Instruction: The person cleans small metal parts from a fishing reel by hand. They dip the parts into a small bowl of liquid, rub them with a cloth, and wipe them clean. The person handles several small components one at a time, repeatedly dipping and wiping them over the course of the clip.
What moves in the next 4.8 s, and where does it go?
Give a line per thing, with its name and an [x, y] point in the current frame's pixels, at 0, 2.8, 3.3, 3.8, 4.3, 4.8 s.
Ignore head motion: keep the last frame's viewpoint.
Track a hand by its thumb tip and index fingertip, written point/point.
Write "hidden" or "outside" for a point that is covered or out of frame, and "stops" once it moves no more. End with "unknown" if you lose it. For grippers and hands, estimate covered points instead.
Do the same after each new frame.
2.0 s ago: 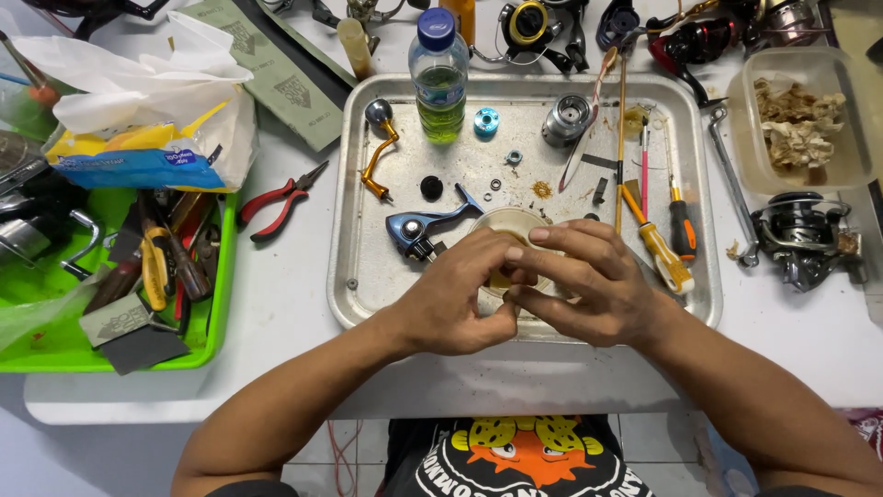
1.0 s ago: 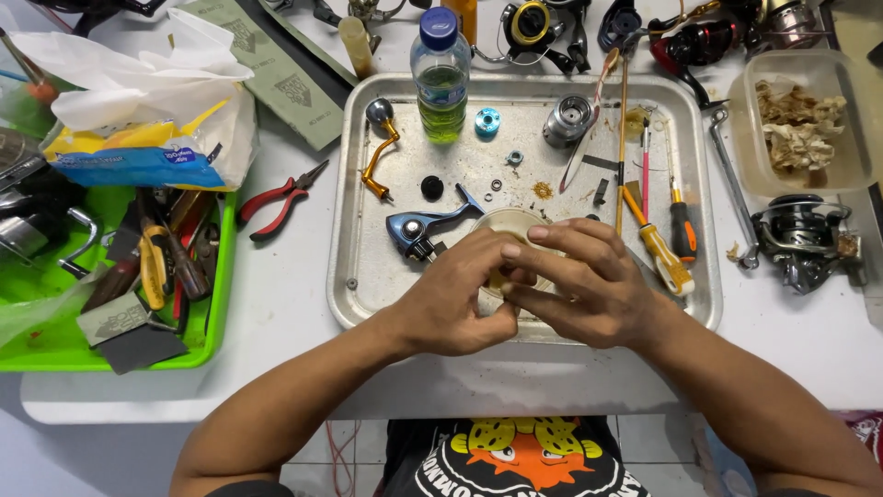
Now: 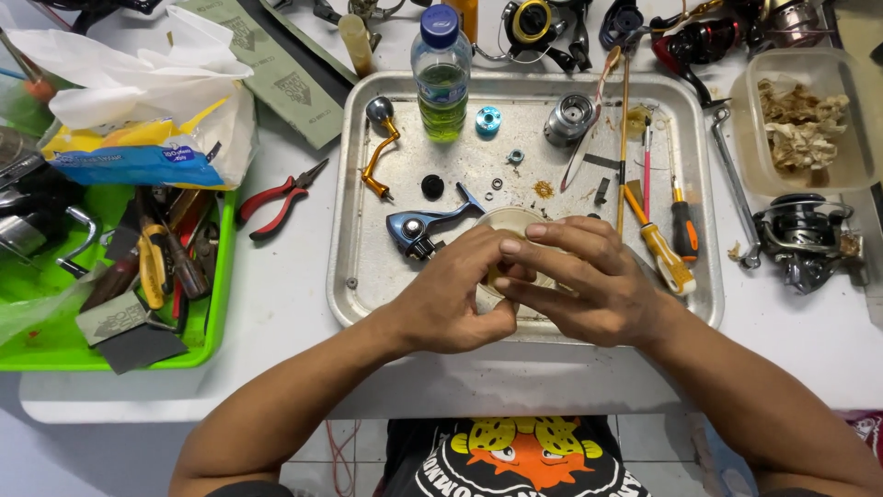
small metal sleeve: hidden [503, 231] [510, 242] [510, 239] [489, 222] [485, 217]
crumpled stained tissue: [581, 281] [581, 281] [581, 281] [581, 281] [581, 281] [629, 249]
left hand: [513, 299]/[525, 280] [500, 241]/[493, 224] [508, 248]/[504, 235] [506, 242]/[503, 231] [484, 230]/[478, 220] [483, 228]/[477, 218]
right hand: [511, 281]/[507, 289] [763, 308]/[780, 368] [524, 233]/[521, 242] [519, 223]/[515, 241] [586, 253]/[589, 225] [624, 261]/[638, 268]

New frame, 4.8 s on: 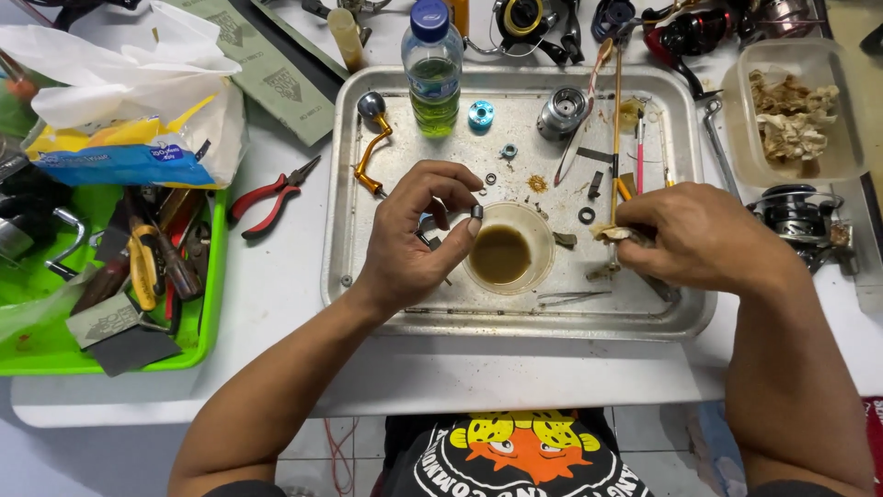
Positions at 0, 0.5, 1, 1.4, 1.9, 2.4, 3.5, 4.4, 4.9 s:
small metal sleeve: [476, 211] [478, 215] [521, 278] stops
crumpled stained tissue: [617, 240] [588, 311] stops
small dark sandpaper scrap: [564, 240] [560, 237] [564, 214] [555, 248] [555, 251] [570, 261] hidden hidden hidden
left hand: [474, 222]/[468, 212] [477, 222]/[474, 212] [519, 281]/[520, 273] [539, 301]/[534, 305] [536, 298]/[529, 297] [523, 280]/[524, 269] [527, 278]/[530, 269] [528, 281]/[535, 274] [525, 276]/[532, 267]
right hand: [616, 254]/[629, 260] [571, 243]/[573, 228] [572, 216]/[575, 211] [552, 245]/[558, 242] [552, 252]/[544, 248] [570, 249]/[561, 243] [532, 281]/[528, 278] [530, 282]/[528, 279] [530, 273]/[527, 277]

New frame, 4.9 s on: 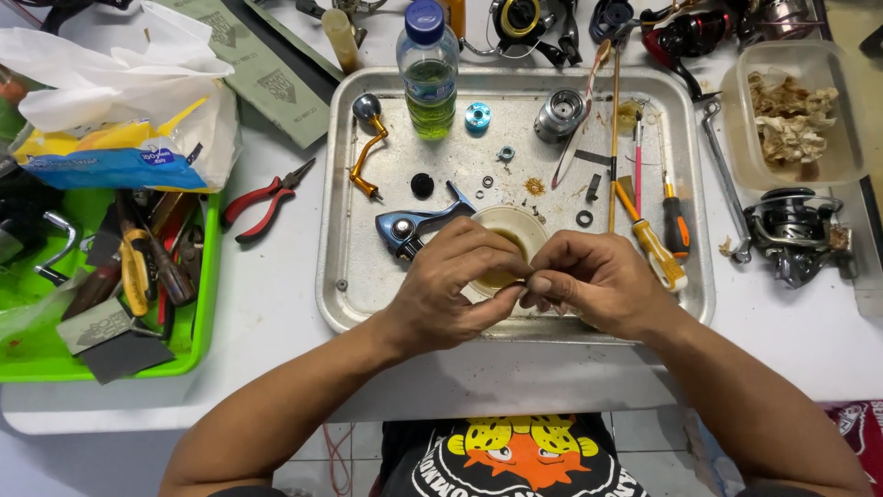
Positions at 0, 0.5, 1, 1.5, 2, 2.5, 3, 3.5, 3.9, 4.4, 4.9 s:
left hand: [524, 282]/[531, 273] [527, 281]/[527, 273] [528, 283]/[527, 272] [529, 282]/[528, 270] [535, 291]/[531, 278] [531, 288]/[530, 275] [529, 283]/[527, 272] [530, 282]/[530, 273] [537, 294]/[538, 285] stops
right hand: [529, 279]/[526, 282] [534, 281]/[528, 285] [533, 281]/[528, 286] [534, 279]/[527, 281] [536, 288]/[530, 287] [534, 286]/[529, 288] [534, 285]/[530, 288] [531, 288]/[532, 291] [538, 303]/[539, 300] [537, 292]/[537, 292] [533, 300]/[536, 294]

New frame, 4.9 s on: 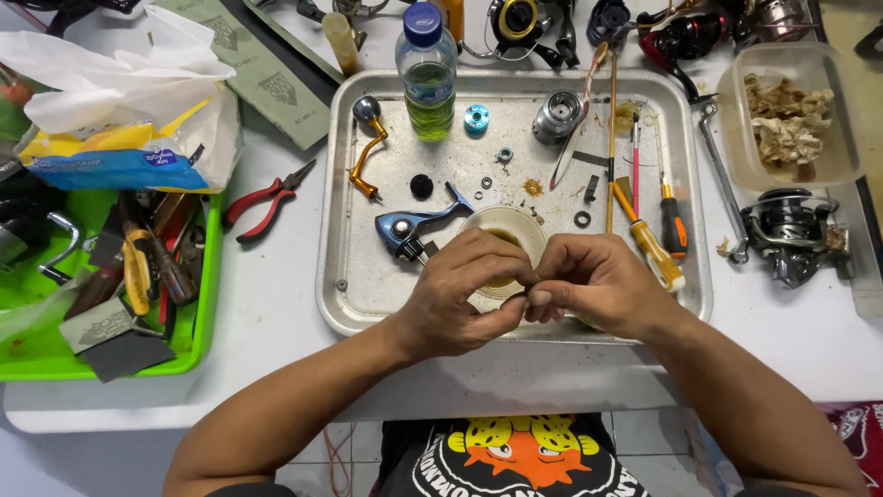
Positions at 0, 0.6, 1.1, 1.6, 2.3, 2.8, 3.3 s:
small metal sleeve: [527, 294] [525, 292] [527, 292] [521, 273] [529, 295] [530, 305] hidden
small dark sandpaper scrap: hidden hidden hidden [548, 273] [533, 294] hidden hidden
left hand: [531, 289]/[535, 280] [531, 289]/[533, 278] [530, 288]/[532, 277] [518, 279]/[517, 265] [533, 299]/[533, 288] [536, 302]/[538, 295] [536, 297]/[539, 296]
right hand: [531, 297]/[534, 292] [531, 296]/[532, 293] [532, 294]/[532, 295] [551, 279]/[542, 265] [533, 306]/[533, 296] [530, 315]/[530, 303] [536, 315]/[534, 301]

